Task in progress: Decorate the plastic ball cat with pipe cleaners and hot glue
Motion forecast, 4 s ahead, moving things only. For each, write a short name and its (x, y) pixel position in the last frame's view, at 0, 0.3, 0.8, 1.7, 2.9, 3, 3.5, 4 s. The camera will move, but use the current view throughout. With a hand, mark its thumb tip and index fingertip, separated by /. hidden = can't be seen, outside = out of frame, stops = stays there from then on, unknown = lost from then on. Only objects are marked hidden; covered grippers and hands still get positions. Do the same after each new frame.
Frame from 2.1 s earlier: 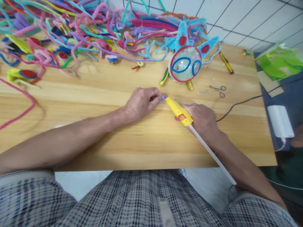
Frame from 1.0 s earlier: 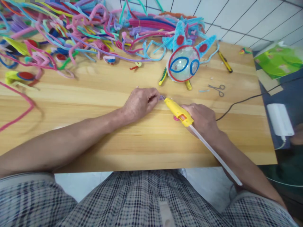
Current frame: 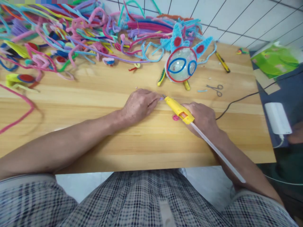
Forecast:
yellow hot glue gun: (179, 110) (183, 111) (181, 112) (180, 113) (192, 105) (191, 104) (191, 104) (193, 103)
left hand: (157, 98)/(160, 100) (157, 99)/(158, 101) (158, 99)/(157, 101) (158, 100)/(158, 101) (162, 101)/(159, 106) stops
right hand: (179, 113)/(177, 109) (179, 114)/(178, 112) (179, 114)/(177, 111) (179, 116)/(176, 113) (182, 114)/(182, 113) (182, 113)/(182, 113) (181, 112)/(183, 112) (185, 110)/(182, 110)

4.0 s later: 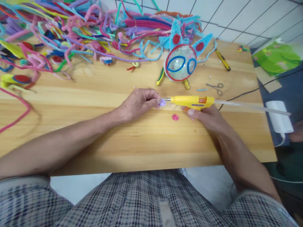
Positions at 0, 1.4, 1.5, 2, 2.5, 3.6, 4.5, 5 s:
yellow hot glue gun: (193, 102) (196, 101) (194, 101) (198, 100) (194, 101) (179, 112) stops
small purple pipe cleaner coil: (162, 103) (163, 102) (163, 103) (165, 105) (166, 107) (160, 97) stops
left hand: (162, 102)/(159, 106) (164, 101)/(159, 106) (164, 101)/(160, 106) (168, 104)/(162, 108) (170, 104)/(163, 108) (158, 97)/(155, 102) (154, 99)/(156, 102) (153, 99)/(156, 101)
right hand: (184, 110)/(182, 110) (186, 110)/(186, 112) (186, 111)/(186, 114) (192, 110)/(189, 114) (191, 110)/(187, 115) (174, 115)/(174, 111) stops

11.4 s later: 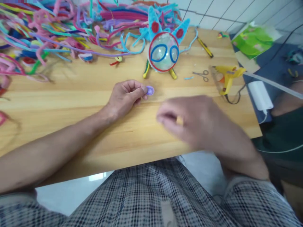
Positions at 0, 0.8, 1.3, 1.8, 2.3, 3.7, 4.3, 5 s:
small purple pipe cleaner coil: (150, 91) (152, 93) (156, 95) (157, 99) (157, 100) (158, 102) (159, 103) (156, 97)
left hand: (151, 86)/(144, 94) (155, 91)/(149, 98) (155, 96)/(153, 103) (152, 101)/(157, 102) (152, 102)/(157, 102) (154, 102)/(156, 104) (154, 103)/(156, 105) (155, 96)/(154, 102)
right hand: (161, 109)/(167, 115) (148, 92)/(158, 99) (152, 93)/(160, 97) (159, 100)/(160, 103) (159, 100)/(159, 104) (158, 104)/(156, 97) (159, 106)/(156, 101) (156, 99)/(155, 103)

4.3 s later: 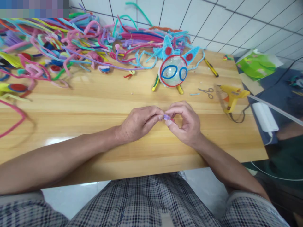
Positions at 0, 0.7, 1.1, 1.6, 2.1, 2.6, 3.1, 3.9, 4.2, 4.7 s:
small purple pipe cleaner coil: (167, 117) (164, 111) (166, 111) (166, 111) (165, 110) (165, 110) (165, 111) (166, 110) (166, 111) (168, 112)
left hand: (162, 117)/(164, 119) (164, 111)/(161, 115) (163, 112)/(160, 116) (162, 113)/(164, 114) (163, 112)/(163, 112) (164, 112)/(163, 113) (165, 112)/(163, 114) (165, 114)/(164, 115) stops
right hand: (166, 120)/(164, 116) (164, 113)/(163, 116) stops

